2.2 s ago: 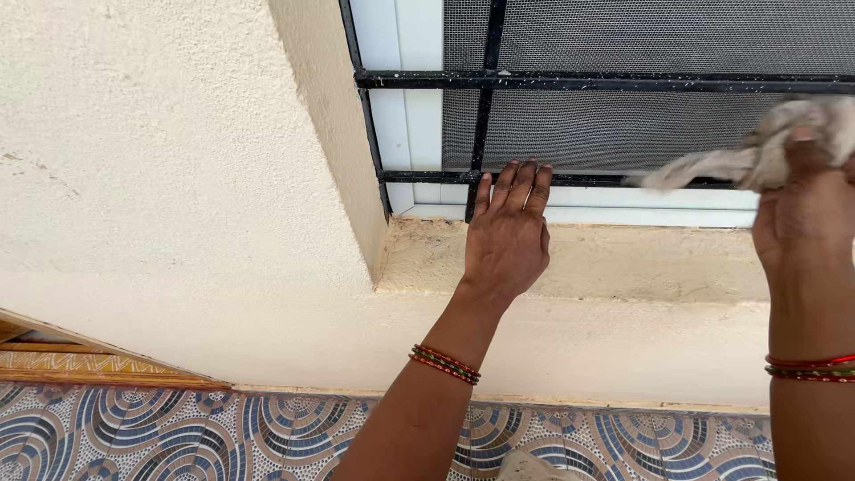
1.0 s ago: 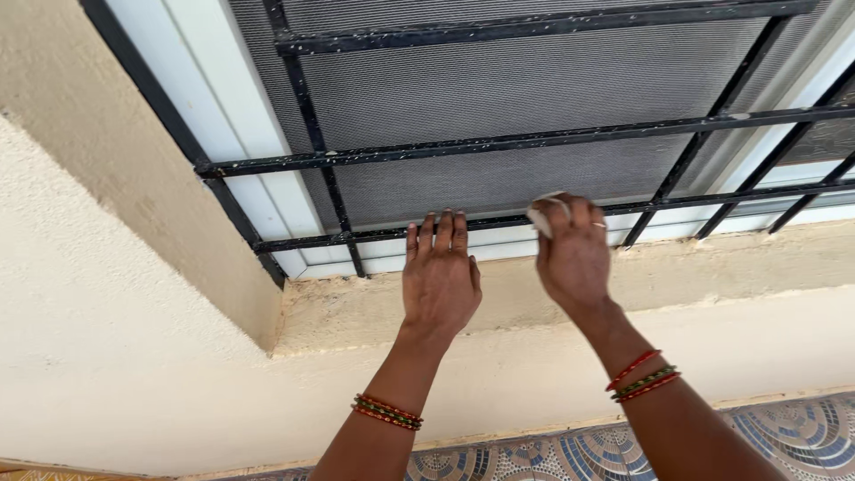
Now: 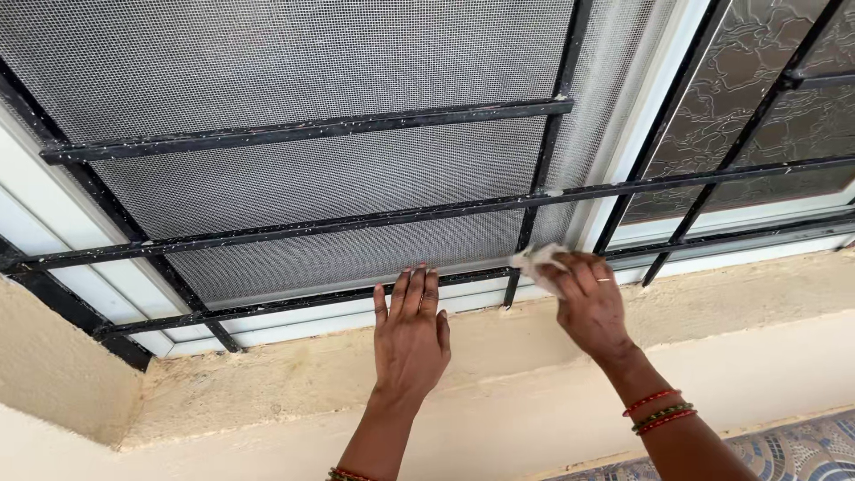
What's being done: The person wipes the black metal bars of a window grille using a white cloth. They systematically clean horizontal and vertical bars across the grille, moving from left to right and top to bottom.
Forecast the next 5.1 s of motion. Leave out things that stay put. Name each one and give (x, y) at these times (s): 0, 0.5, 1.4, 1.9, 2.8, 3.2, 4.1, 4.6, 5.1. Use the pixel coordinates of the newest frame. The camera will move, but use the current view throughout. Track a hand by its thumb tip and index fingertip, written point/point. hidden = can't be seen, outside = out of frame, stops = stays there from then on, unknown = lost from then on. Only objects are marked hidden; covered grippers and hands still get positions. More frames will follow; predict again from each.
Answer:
white cloth: (541, 265) (563, 263) (537, 272) (570, 358) (652, 263) (666, 167) (666, 157) (736, 37) outside
left hand: (441, 315)/(430, 272) (501, 309)/(491, 267) (499, 307)/(489, 266) (499, 306)/(488, 267) (502, 310)/(488, 266) (517, 309)/(494, 263) (607, 231)/(603, 172) (604, 236)/(595, 175) (640, 66)/outside
right hand: (568, 286)/(550, 266) (581, 289)/(565, 260) (555, 294)/(536, 274) (570, 338)/(552, 327) (659, 268)/(647, 249) (644, 196)/(659, 153) (656, 185)/(657, 142) (717, 84)/(735, 20) (734, 37)/outside

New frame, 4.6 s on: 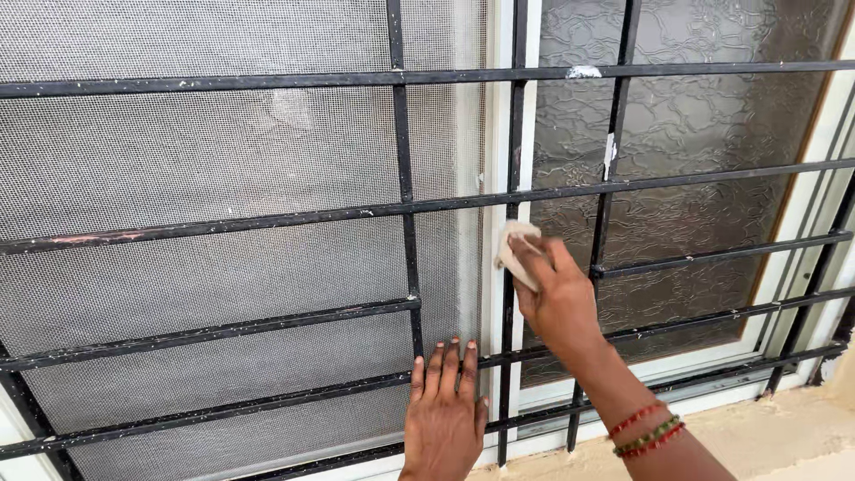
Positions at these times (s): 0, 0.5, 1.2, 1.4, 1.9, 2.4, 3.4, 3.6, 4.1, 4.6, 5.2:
white cloth: (517, 251) (492, 233) (506, 204) (537, 200) (613, 173) (548, 201) (559, 147) (523, 121) (564, 145) (572, 131) (544, 136)
white-framed sliding mesh screen: (247, 200) (247, 200) (247, 200) (247, 200) (247, 200) (247, 200) (247, 200) (247, 200) (235, 112) (251, 117) (264, 118)
left hand: (483, 402)/(466, 346) (438, 278)/(424, 222) (408, 240)/(399, 186) (408, 244)/(409, 192) (416, 245)/(411, 194) (421, 232)/(412, 194) (479, 231)/(466, 176) (500, 232)/(487, 172) (536, 182)/(490, 143) (518, 179)/(501, 172) (517, 182)/(502, 165)
right hand: (518, 280)/(510, 242) (491, 261)/(480, 221) (523, 223)/(509, 193) (542, 207)/(539, 176) (610, 183)/(612, 152) (553, 214)/(548, 180) (566, 170)/(566, 130) (528, 151)/(520, 111) (569, 153)/(577, 124) (566, 136)/(579, 115) (568, 159)/(533, 120)

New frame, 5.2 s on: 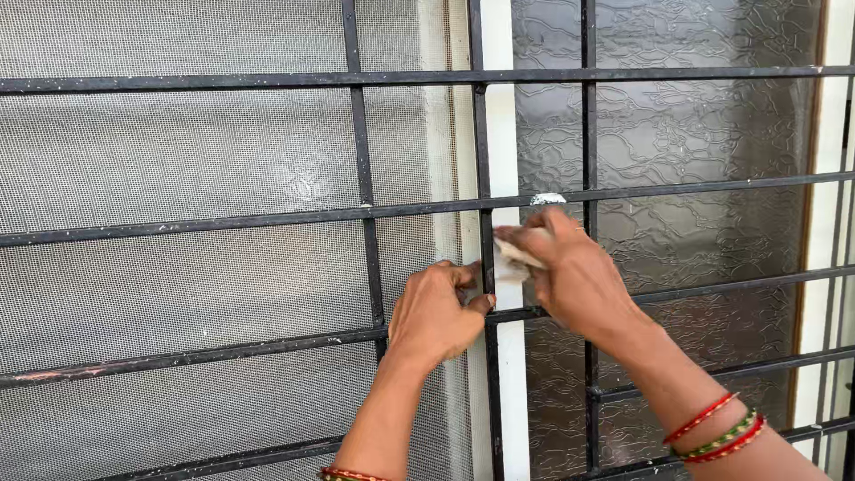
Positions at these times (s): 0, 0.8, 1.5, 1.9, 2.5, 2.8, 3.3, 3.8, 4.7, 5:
white cloth: (516, 254) (527, 248) (526, 351) (527, 419) (527, 425) (547, 465) outside outside outside outside
white-framed sliding mesh screen: (240, 247) (252, 249) (310, 343) stops
left hand: (489, 304)/(476, 282) (482, 298)/(474, 289) (504, 302)/(483, 245) (513, 351)/(495, 290) (508, 410)/(486, 344) outside/(489, 452) stops
right hand: (543, 277)/(503, 240) (548, 275)/(508, 244) (541, 378)/(524, 344) (546, 453)/(520, 414) (545, 458)/(516, 417) outside/(547, 453) outside outside outside outside

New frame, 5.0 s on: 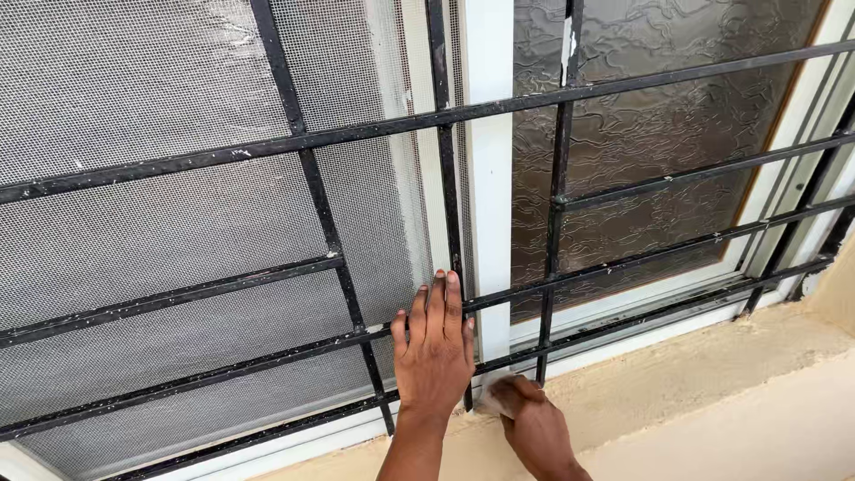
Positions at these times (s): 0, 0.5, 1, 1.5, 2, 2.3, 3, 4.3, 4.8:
white cloth: (496, 393) (501, 421) (499, 384) (490, 190) (499, 263) (480, 159) (509, 273) (486, 53) outside
left hand: (466, 323)/(447, 275) (466, 323)/(446, 276) (466, 323)/(446, 277) (467, 324)/(446, 278) (468, 325)/(445, 279) (468, 326)/(445, 281) (475, 327)/(446, 282) outside outside
right hand: (507, 414)/(494, 389) (514, 430)/(499, 411) (518, 394)/(492, 374) (491, 218)/(472, 181) (517, 279)/(496, 249) (479, 195)/(464, 149) (523, 280)/(496, 262) (501, 70)/(498, 38) outside

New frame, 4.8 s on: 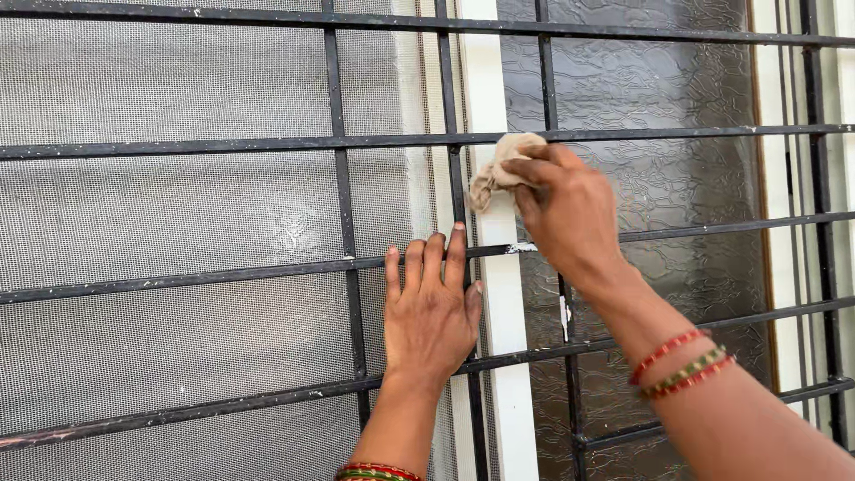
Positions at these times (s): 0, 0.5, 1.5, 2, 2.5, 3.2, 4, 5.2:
white cloth: (504, 168) (490, 182) (484, 75) (488, 104) (471, 108) (576, 135) (582, 206) (575, 232)
left hand: (478, 286)/(453, 227) (477, 284)/(452, 226) (476, 266)/(452, 210) (477, 267)/(451, 212) (475, 265)/(450, 214) (472, 266)/(448, 214) (473, 266)/(448, 214) (474, 280)/(441, 219)
right hand: (518, 189)/(510, 167) (512, 218)/(482, 157) (497, 88)/(486, 72) (509, 115)/(481, 91) (483, 101)/(477, 88) (581, 135)/(578, 131) (579, 229)/(571, 218) (582, 238)/(578, 224)

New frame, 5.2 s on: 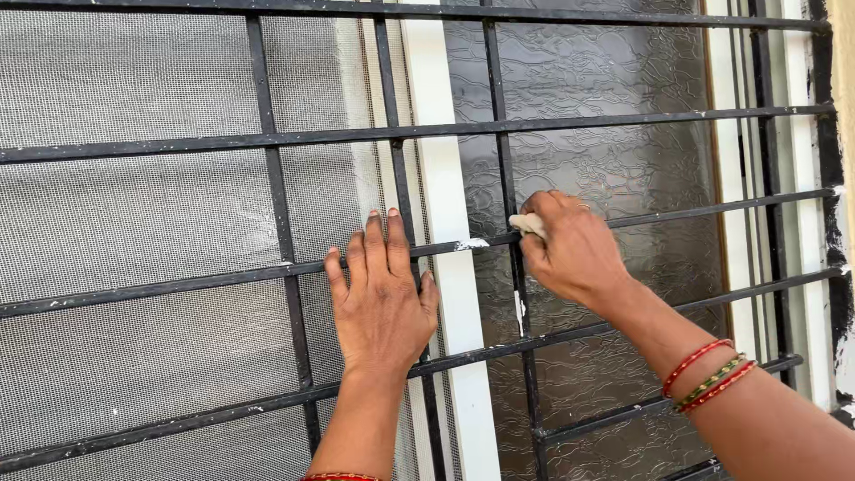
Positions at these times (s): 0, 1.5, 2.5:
white cloth: (529, 224) (659, 194) hidden
left hand: (427, 278)/(389, 216) (432, 268)/(393, 214) (567, 238)/(558, 226)
right hand: (537, 231)/(533, 216) (639, 210)/(638, 203) (575, 215)/(580, 216)

